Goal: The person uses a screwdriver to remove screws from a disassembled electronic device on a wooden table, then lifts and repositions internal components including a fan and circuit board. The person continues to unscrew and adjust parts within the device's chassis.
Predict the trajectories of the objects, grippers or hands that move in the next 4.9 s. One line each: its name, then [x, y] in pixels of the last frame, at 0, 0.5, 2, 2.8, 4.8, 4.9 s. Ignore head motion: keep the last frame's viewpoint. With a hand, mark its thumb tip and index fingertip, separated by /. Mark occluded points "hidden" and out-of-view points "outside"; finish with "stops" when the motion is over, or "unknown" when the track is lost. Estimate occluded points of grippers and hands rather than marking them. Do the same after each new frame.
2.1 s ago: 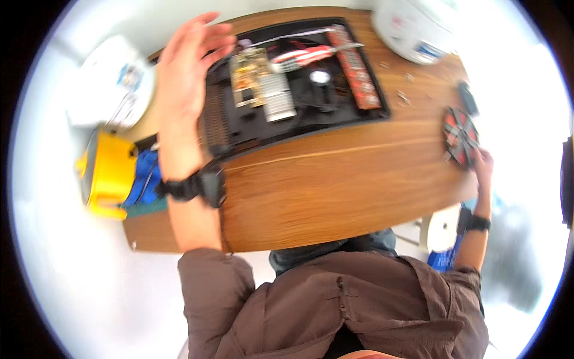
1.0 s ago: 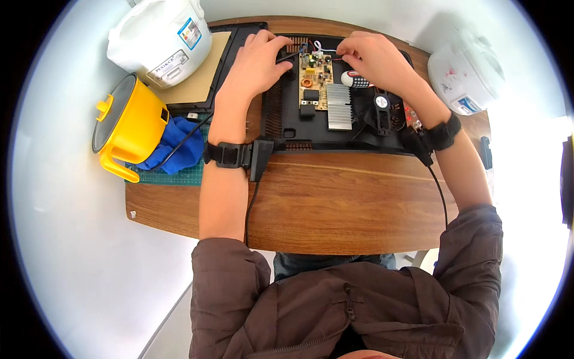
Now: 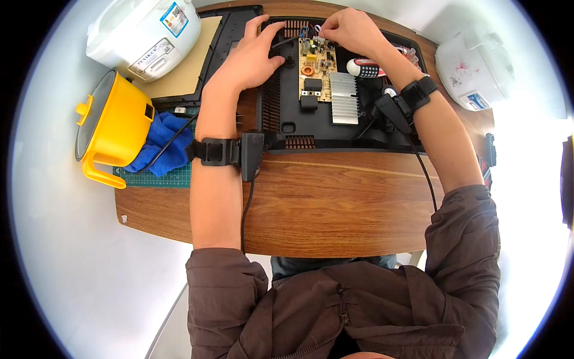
stars-and-stripes screwdriver: [371, 69] [371, 69] [371, 69] [371, 69] [357, 6] [354, 8]
white ribbon cable with connector: [320, 32] [317, 30] [332, 24] [354, 27] [363, 30] [363, 30]
right hand: [323, 33]/[327, 31] [323, 26]/[328, 28] [331, 20]/[336, 22] [356, 13]/[367, 23] outside outside

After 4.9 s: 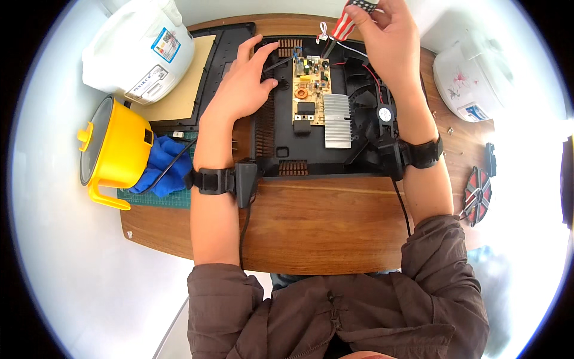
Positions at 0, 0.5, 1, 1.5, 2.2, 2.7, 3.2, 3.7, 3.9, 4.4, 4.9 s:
right hand: [358, 8]/outside [354, 13]/outside [354, 12]/outside [354, 12]/outside [361, 15]/outside [368, 11]/outside [363, 15]/outside [347, 11]/outside [339, 4]/outside [346, 0]/outside outside

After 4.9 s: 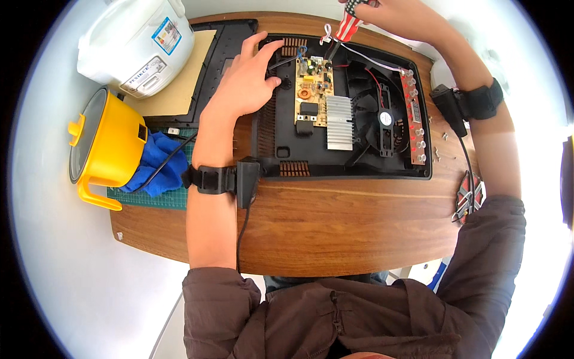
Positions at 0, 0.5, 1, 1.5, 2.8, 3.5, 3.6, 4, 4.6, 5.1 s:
stars-and-stripes screwdriver: [349, 25] [354, 26] [351, 25] [358, 26] [357, 28] [359, 29] [368, 28] [409, 63] [455, 85] [477, 89]
right hand: [354, 3]/outside [350, 6]/outside [353, 16]/outside [357, 10]/outside [361, 17]/outside [374, 23]/outside [383, 20]/outside [439, 64]/[434, 41] [482, 98]/[476, 77] [539, 125]/[538, 114]

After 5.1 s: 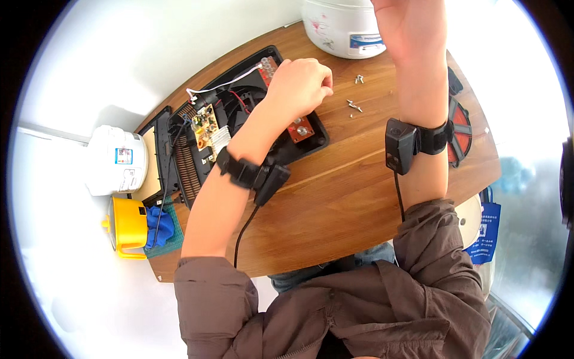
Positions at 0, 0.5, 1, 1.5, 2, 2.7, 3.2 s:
stars-and-stripes screwdriver: [275, 27] [292, 3] outside [229, 90] [170, 147] [177, 133] [169, 141]
left hand: [324, 91]/[322, 87] [325, 85]/[327, 76] [186, 119]/[184, 116] [200, 141]/[201, 134] [209, 144]/[208, 138] stops
right hand: outside outside outside [228, 75]/[231, 42] [157, 135]/[143, 110] [157, 128]/[160, 88] [155, 142]/[153, 99]

